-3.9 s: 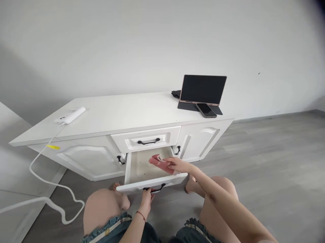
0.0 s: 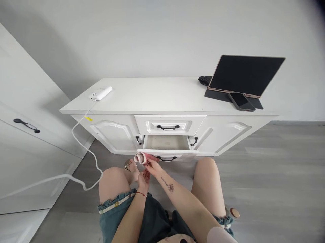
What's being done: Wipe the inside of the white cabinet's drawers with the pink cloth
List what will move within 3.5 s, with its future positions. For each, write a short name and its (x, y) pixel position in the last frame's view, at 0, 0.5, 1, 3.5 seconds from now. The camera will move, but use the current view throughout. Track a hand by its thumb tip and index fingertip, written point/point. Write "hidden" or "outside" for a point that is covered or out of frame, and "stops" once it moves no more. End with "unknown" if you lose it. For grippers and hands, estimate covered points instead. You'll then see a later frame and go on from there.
pink cloth: hidden (163, 154) (186, 155) (213, 171)
white drawer with black handle: (167, 155) (168, 153) (172, 152) (189, 138)
left hand: (144, 171)/(144, 169) (162, 166)/(159, 160) (163, 158)/(160, 159) (137, 184)/(140, 175)

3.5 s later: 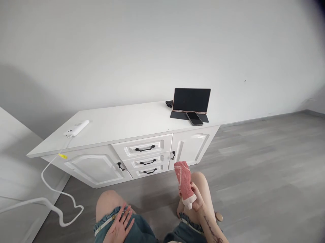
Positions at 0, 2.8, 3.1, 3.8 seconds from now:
pink cloth: (184, 182) (197, 175) (176, 172) (134, 165)
white drawer with black handle: (144, 146) (145, 159) (146, 167) (147, 182)
left hand: (121, 217)/(123, 206) (144, 163)/(142, 166) (144, 172)/(141, 176) (144, 188)/(142, 193)
right hand: (187, 183)/(186, 185) (200, 177)/(199, 177) unknown

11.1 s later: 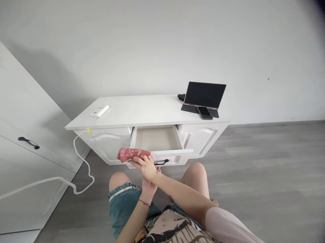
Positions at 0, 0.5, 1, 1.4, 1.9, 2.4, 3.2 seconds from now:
pink cloth: (133, 155) (132, 168) (143, 170) (169, 166) (171, 156) (148, 158) (184, 158)
left hand: (148, 168)/(149, 163) (149, 173)/(152, 165) (142, 183)/(139, 183) (155, 165)/(154, 164) (157, 164)/(155, 164) (156, 167)/(153, 163) (156, 161)/(155, 161)
right hand: (136, 166)/(129, 161) (134, 172)/(135, 175) (146, 178)/(147, 176) (170, 172)/(169, 171) (172, 162)/(168, 160) (150, 166)/(150, 165) (189, 163)/(182, 163)

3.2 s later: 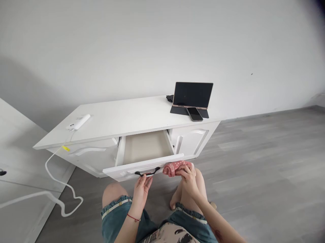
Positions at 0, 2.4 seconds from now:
white drawer with black handle: (145, 168) (144, 141)
left hand: (146, 175)/(145, 176) (147, 155)/(146, 154)

